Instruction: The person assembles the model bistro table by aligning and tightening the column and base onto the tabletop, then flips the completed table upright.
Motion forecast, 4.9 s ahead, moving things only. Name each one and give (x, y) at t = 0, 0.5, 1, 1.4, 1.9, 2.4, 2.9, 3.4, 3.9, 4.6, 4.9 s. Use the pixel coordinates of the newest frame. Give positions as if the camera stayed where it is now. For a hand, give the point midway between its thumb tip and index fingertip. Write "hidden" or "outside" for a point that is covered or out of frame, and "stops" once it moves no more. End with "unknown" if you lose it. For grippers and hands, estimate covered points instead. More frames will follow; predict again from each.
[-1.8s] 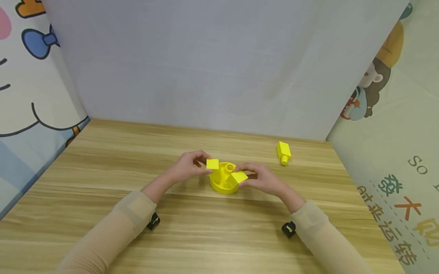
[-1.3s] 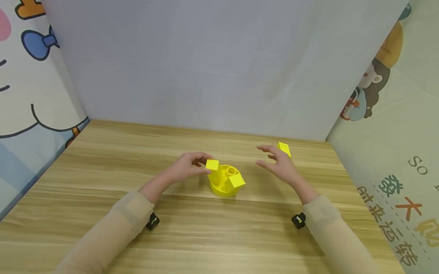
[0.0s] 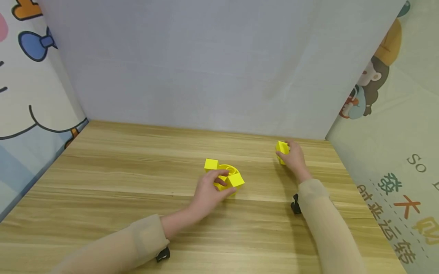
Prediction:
yellow round tabletop with legs: (225, 180) (225, 180) (225, 181) (226, 183) (226, 184) (225, 185) (226, 183) (225, 183) (224, 182) (220, 177) (217, 172)
yellow square screw-in leg: (283, 151) (282, 151) (284, 148) (286, 145) (278, 142) (265, 151) (250, 163) (240, 172) (238, 174) (231, 169) (228, 165)
left hand: (230, 179) (230, 180) (228, 181) (224, 182) (218, 180) (213, 177) (212, 172) (214, 174) (215, 175) (212, 169) (209, 164)
right hand: (275, 146) (276, 147) (280, 144) (283, 138) (274, 137) (261, 146) (247, 160) (239, 168) (236, 170) (228, 166) (225, 164)

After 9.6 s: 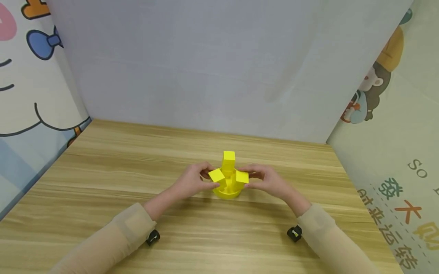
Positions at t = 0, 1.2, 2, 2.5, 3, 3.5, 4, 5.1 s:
right hand: (237, 175) (235, 172) (233, 171) (232, 167) (233, 167) (237, 169) (239, 168) (240, 176)

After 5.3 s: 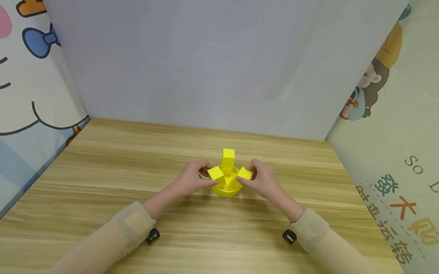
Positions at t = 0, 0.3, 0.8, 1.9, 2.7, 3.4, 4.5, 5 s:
yellow round tabletop with legs: (227, 182) (228, 182) (228, 182) (229, 169) (233, 171) (242, 163) (234, 166) (229, 160)
yellow square screw-in leg: (241, 177) (242, 177) (243, 177) (243, 153) (246, 153) (257, 146) (246, 146) hidden
left hand: (215, 175) (214, 175) (215, 174) (213, 148) (216, 149) (218, 154) (222, 165) (217, 160)
right hand: (238, 174) (238, 175) (238, 171) (241, 170) (242, 170) (251, 164) (243, 161) (239, 161)

